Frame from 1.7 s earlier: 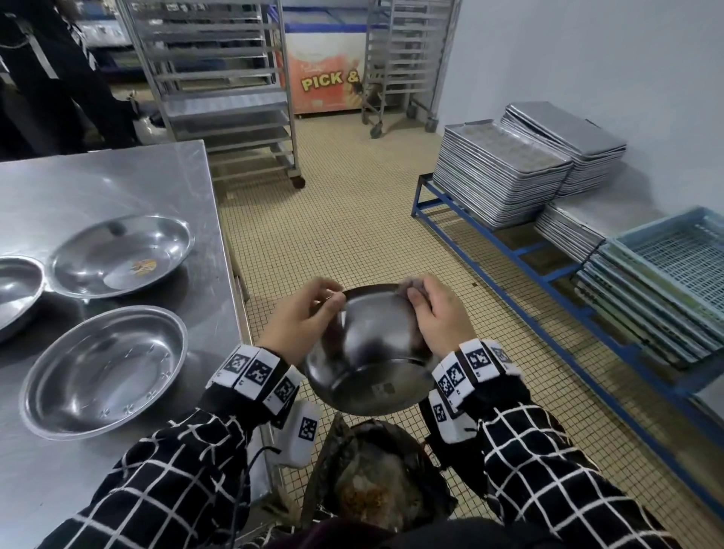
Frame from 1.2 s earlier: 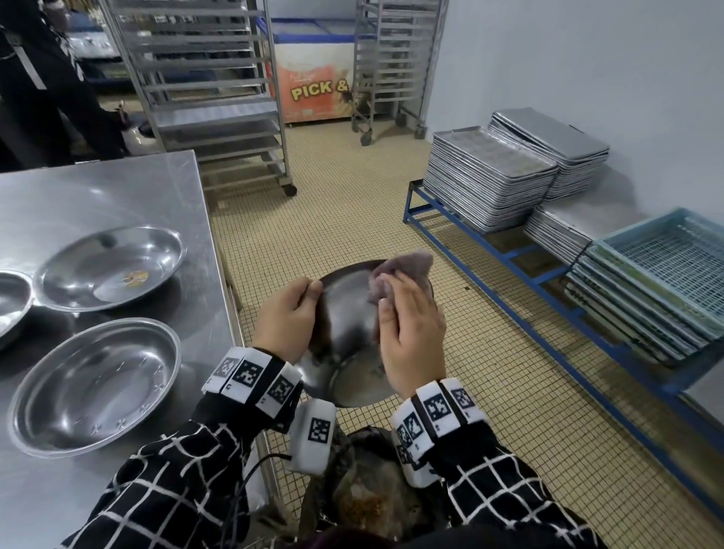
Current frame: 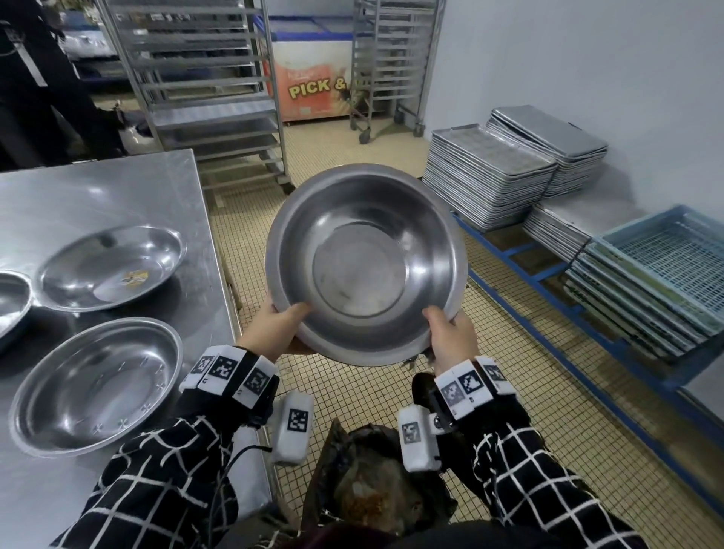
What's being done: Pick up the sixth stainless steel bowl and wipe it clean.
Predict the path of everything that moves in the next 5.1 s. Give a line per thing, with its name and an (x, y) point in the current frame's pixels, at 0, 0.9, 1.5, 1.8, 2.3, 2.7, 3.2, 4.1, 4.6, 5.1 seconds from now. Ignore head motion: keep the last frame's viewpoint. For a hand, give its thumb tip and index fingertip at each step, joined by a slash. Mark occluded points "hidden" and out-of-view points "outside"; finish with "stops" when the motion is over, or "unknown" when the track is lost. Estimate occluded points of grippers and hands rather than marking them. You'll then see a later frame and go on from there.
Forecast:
large stainless steel bowl: (365, 266) (376, 280) (373, 245) (370, 214) (381, 201) (360, 194) (346, 223) (315, 198) (347, 218) (339, 198)
grey-purple wiping cloth: (428, 353) (360, 242) (393, 228) (343, 291) (353, 263) (332, 273) (445, 238) (414, 266) (325, 264) (323, 273)
left hand: (316, 305)/(311, 297) (316, 271)/(324, 275) (309, 250)/(315, 248) (307, 241)/(312, 227) (311, 231)/(318, 227) (291, 226)/(294, 218) (284, 241)/(291, 233) (275, 279)/(280, 287) (277, 261)/(280, 256) (280, 248)/(275, 225)
right hand: (424, 310)/(426, 314) (353, 261)/(346, 250) (403, 246)/(390, 228) (360, 298)/(338, 282) (342, 284)/(340, 251) (316, 288)/(309, 268) (418, 248)/(450, 214) (408, 256)/(409, 259) (307, 303)/(307, 269) (319, 303)/(306, 280)

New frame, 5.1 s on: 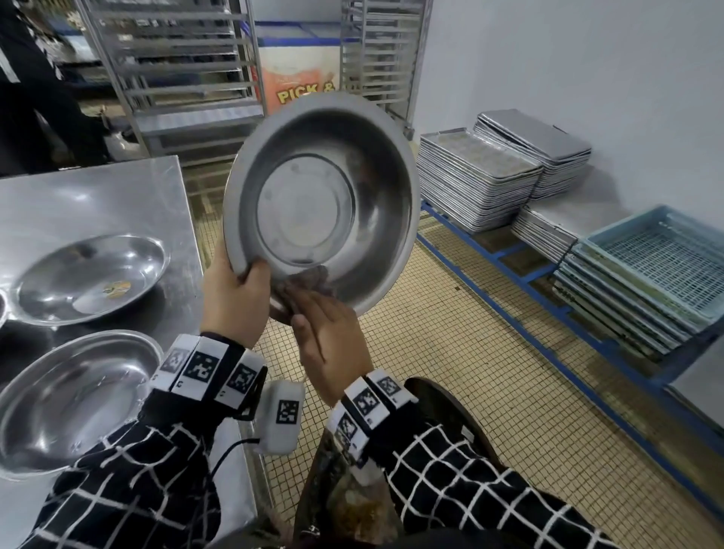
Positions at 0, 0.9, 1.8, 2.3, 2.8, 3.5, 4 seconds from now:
large stainless steel bowl: (320, 207) (326, 240) (292, 246) (298, 216) (311, 246) (301, 223) (320, 223)
grey-purple wiping cloth: (305, 283) (432, 242) (282, 288) (288, 281) (405, 235) (402, 268) (297, 271)
left hand: (261, 259)/(256, 235) (272, 281)/(232, 246) (224, 283)/(226, 275) (231, 268)/(231, 250) (248, 288)/(254, 282) (274, 300)/(271, 297) (263, 261)/(264, 246)
right hand: (301, 314)/(289, 290) (410, 250)/(420, 241) (280, 330)/(273, 299) (273, 327)/(266, 295) (382, 243)/(413, 211) (387, 262)/(392, 254) (291, 305)/(289, 270)

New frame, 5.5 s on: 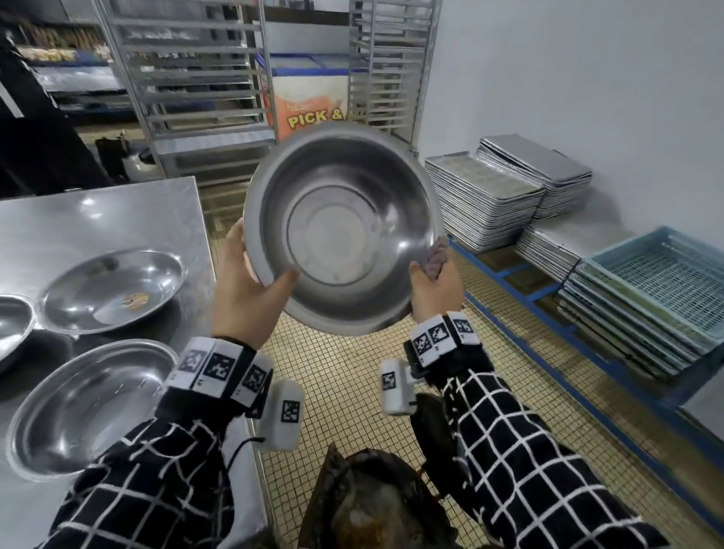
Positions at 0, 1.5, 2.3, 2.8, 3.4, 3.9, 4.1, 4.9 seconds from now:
large stainless steel bowl: (344, 229) (304, 240) (330, 303) (348, 297) (347, 282) (346, 301) (343, 274) (341, 254)
grey-purple wiping cloth: (436, 258) (296, 311) (401, 258) (428, 270) (435, 279) (431, 262) (434, 275) (428, 272)
left hand: (293, 267)/(245, 220) (245, 265)/(251, 252) (268, 304)/(271, 296) (284, 295)/(275, 293) (271, 284)/(279, 290) (272, 281)/(277, 281) (272, 278)/(280, 281) (278, 280)/(281, 292)
right hand: (412, 263)/(422, 260) (305, 343)/(293, 318) (391, 269)/(399, 266) (415, 275)/(421, 278) (422, 272)/(424, 286) (420, 259)/(420, 274) (421, 269)/(421, 280) (412, 268)/(418, 275)

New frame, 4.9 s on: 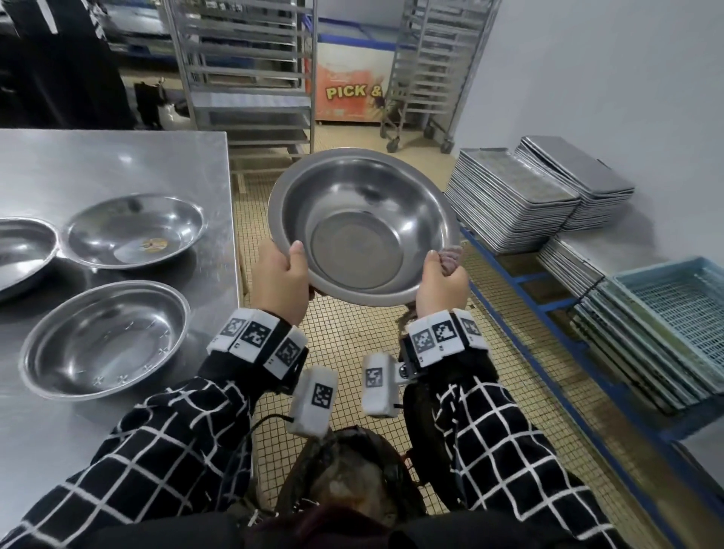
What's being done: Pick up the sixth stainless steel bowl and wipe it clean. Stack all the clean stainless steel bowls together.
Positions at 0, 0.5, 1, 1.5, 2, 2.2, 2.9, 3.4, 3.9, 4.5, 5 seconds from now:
large stainless steel bowl: (363, 226) (349, 263) (361, 212) (343, 212) (347, 236) (334, 262) (351, 230) (205, 232) outside outside outside
grey-purple wiping cloth: (449, 259) (450, 245) (450, 252) (441, 225) (445, 242) (432, 245) (448, 257) (306, 277) (47, 395) outside outside
left hand: (297, 242)/(298, 255) (267, 226)/(274, 230) (318, 256)/(319, 258) (265, 225)/(264, 234) (280, 229)/(279, 243) (258, 230)/(262, 232) (270, 237)/(273, 244) (106, 297)/(93, 295) outside outside outside
right hand: (434, 252)/(438, 260) (432, 244)/(433, 251) (435, 244)/(438, 251) (425, 222)/(430, 230) (430, 241)/(430, 248) (416, 244)/(415, 254) (424, 257)/(430, 259) (277, 273)/(287, 275) outside/(23, 415) outside outside

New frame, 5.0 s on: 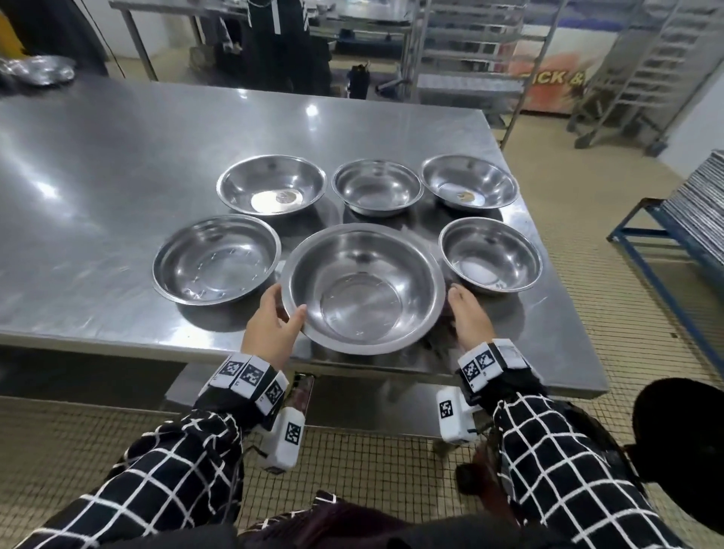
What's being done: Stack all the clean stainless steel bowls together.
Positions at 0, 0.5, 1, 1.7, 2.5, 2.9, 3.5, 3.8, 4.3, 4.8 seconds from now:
large stainless steel bowl: (362, 289) (369, 273) (372, 282) stops
shallow steel bowl with sticker: (469, 182) (469, 182) (469, 182) (470, 186) (407, 210) (368, 271) (374, 279) stops
shallow steel bowl with sticker: (271, 186) (271, 186) (271, 186) (271, 186) (271, 186) (271, 186) (271, 186) (271, 186) (275, 193) (269, 161)
left hand: (303, 306)/(281, 284) (311, 275)/(296, 260) (420, 183)/(413, 188) (457, 194)/(454, 197) (358, 225)/(352, 223) (312, 294)/(296, 285) (271, 248)/(260, 240) (234, 205)/(220, 202) (237, 205)/(229, 211) (226, 165)/(222, 166)
right hand: (446, 291)/(442, 285) (439, 278)/(446, 259) (529, 190)/(525, 192) (510, 202)/(514, 197) (471, 220)/(477, 207) (429, 283)/(432, 273) (416, 225)/(408, 204) (351, 173)/(343, 163) (315, 187)/(322, 186) (319, 151)/(316, 149)

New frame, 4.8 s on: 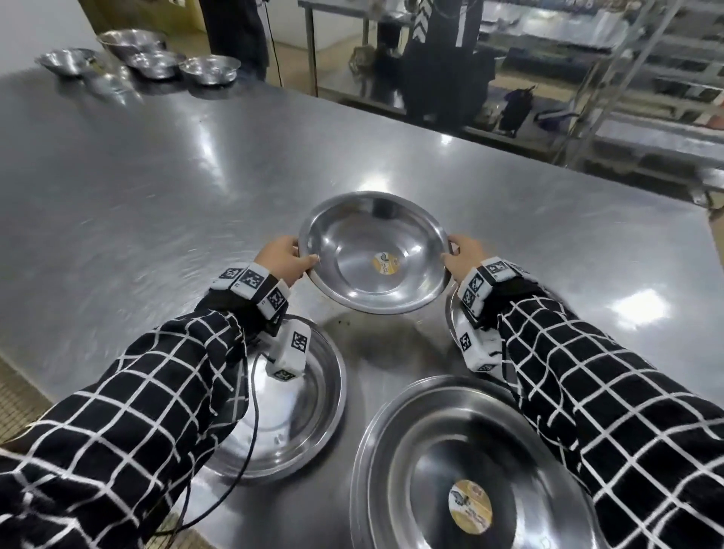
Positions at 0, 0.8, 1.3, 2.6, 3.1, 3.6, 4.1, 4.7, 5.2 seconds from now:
shallow steel bowl with sticker: (376, 252) (477, 457) (471, 501) (472, 512) stops
small embossed steel bowl: (475, 328) (475, 328) (475, 328) (528, 316) (534, 431) outside outside stops
embossed steel bowl: (277, 398) (277, 398) (277, 398) (277, 398) (277, 398) (277, 398) (277, 398) (264, 394) (282, 350)
left hand: (319, 255)/(315, 254) (376, 442)/(367, 430) (381, 466)/(367, 425) (463, 310)/(450, 290) (442, 381)/(431, 349) (390, 485)/(377, 451) (329, 423)/(326, 386) (199, 435)/(178, 426) (214, 385)/(214, 389)
right hand: (445, 256)/(442, 247) (620, 510)/(605, 496) outside/(604, 541) (588, 338)/(586, 335) (627, 440)/(623, 435) outside (531, 467)/(518, 425) (315, 374)/(325, 362) (360, 336)/(358, 318)

